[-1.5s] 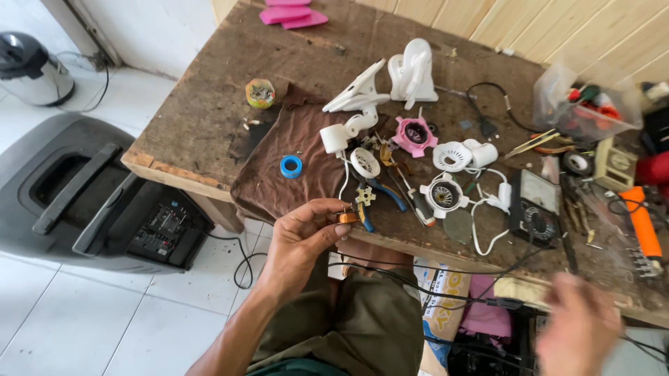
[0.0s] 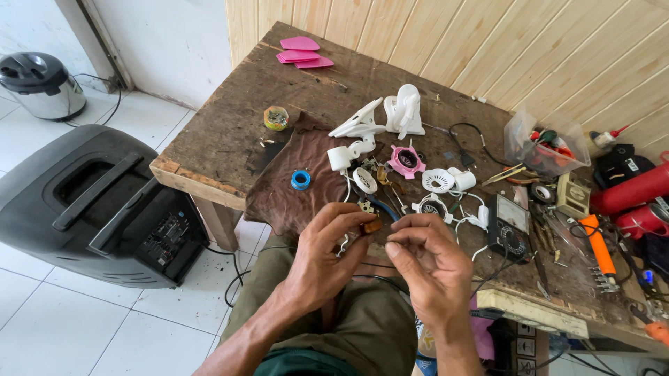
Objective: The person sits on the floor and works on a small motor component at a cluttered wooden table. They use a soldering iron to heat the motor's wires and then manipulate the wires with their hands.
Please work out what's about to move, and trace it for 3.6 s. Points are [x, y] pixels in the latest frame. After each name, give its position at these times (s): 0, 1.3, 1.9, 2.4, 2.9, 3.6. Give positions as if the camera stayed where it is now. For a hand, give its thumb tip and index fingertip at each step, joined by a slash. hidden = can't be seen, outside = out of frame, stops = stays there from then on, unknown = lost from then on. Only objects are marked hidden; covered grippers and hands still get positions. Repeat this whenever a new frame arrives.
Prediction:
small black bobbin wound with copper wire: [371, 225] [343, 227] [360, 264] [364, 271] [349, 239] [365, 324]
left hand: [364, 236]/[374, 216] [330, 230]/[345, 213] [348, 272]/[365, 232] [355, 281]/[370, 251] [343, 249]/[350, 227] [355, 328]/[381, 317]
right hand: [391, 245]/[390, 242] [416, 238]/[417, 231] [431, 230]/[432, 225] [424, 221]/[423, 217] [445, 252]/[444, 242] [483, 239]/[483, 234]

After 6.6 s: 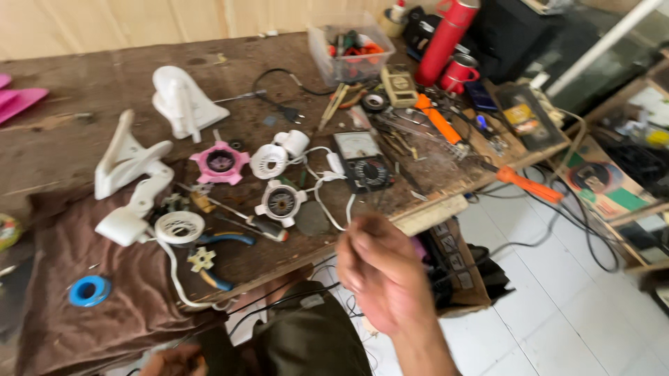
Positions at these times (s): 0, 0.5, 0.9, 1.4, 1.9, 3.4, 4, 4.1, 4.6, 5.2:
small black bobbin wound with copper wire: hidden [127, 338] [133, 312] [166, 312] [150, 348] outside outside outside outside outside
left hand: [207, 363]/[198, 347] [102, 354]/[122, 319] [117, 320]/[126, 314] [143, 319]/[164, 315] [130, 342]/[155, 348] outside/[119, 344] outside outside outside outside
right hand: [356, 244]/[353, 230] [363, 267]/[362, 260] [365, 258]/[362, 252] [307, 304]/[309, 275] outside/[212, 297] outside/[201, 369] outside outside outside/[157, 375] [178, 359]/[168, 352]

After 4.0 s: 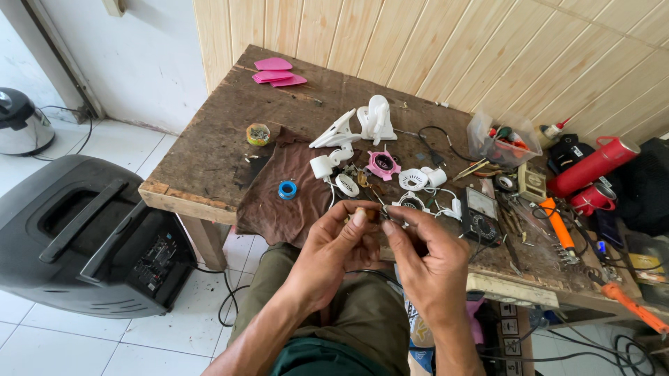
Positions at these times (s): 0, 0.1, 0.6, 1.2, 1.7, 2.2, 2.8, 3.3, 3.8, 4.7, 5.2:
small black bobbin wound with copper wire: [370, 215] [373, 217] [381, 227] [383, 232] [376, 233] [376, 240] [377, 243] [374, 245] [359, 219] [354, 209] [346, 206]
left hand: [362, 217]/[376, 211] [364, 218]/[378, 213] [371, 222]/[384, 219] [372, 223]/[381, 229] [367, 222]/[373, 234] [371, 226]/[376, 240] [368, 231]/[380, 243] [364, 231]/[369, 248] [347, 213]/[361, 222] [342, 213]/[358, 189] [332, 206]/[355, 181]
right hand: [387, 226]/[389, 211] [388, 225]/[389, 215] [397, 223]/[392, 222] [400, 223]/[393, 219] [394, 229]/[388, 221] [395, 235]/[389, 232] [398, 240]/[392, 235] [395, 245]/[389, 240] [411, 231]/[407, 225] [411, 240]/[413, 225] [406, 244]/[404, 235]

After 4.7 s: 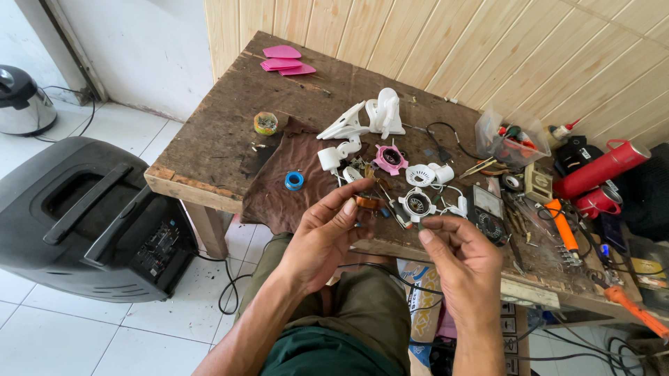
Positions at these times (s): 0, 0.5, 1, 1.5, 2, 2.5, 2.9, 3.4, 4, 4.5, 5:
small black bobbin wound with copper wire: [366, 203] [358, 199] [367, 206] [372, 219] [374, 222] [379, 226] [381, 227] [380, 229] [383, 231] [383, 235] [369, 221]
left hand: [354, 207]/[370, 183] [343, 199]/[367, 175] [359, 218]/[369, 192] [375, 238]/[375, 201] [378, 241]/[381, 208] [381, 247]/[385, 212] [380, 245]/[383, 211] [385, 250]/[383, 214] [384, 248]/[388, 217] [375, 249]/[388, 222] [364, 230]/[373, 214]
right hand: [422, 236]/[424, 222] [416, 241]/[415, 231] [399, 252]/[401, 236] [387, 237]/[390, 225] [388, 239]/[387, 237] [393, 240]/[393, 239] [394, 239]/[393, 236] [396, 236]/[395, 234] [398, 239]/[397, 237] [393, 244]/[391, 240] [395, 239]/[396, 225]

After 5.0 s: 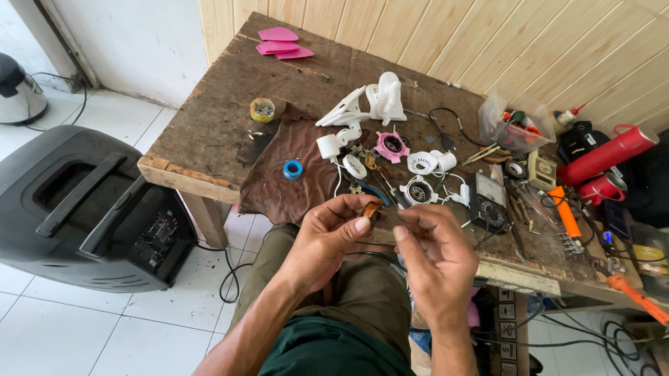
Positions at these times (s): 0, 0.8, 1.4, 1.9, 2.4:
small black bobbin wound with copper wire: [371, 212] [362, 210] [313, 190] stops
left hand: [366, 221]/[375, 204] [365, 215]/[369, 202] [319, 197]/[315, 182] [320, 192]/[311, 180] [315, 200]/[304, 188]
right hand: [399, 230]/[400, 216] [409, 207]/[408, 208] [360, 227]/[358, 226] [359, 227]/[357, 226] [316, 237]/[314, 226]

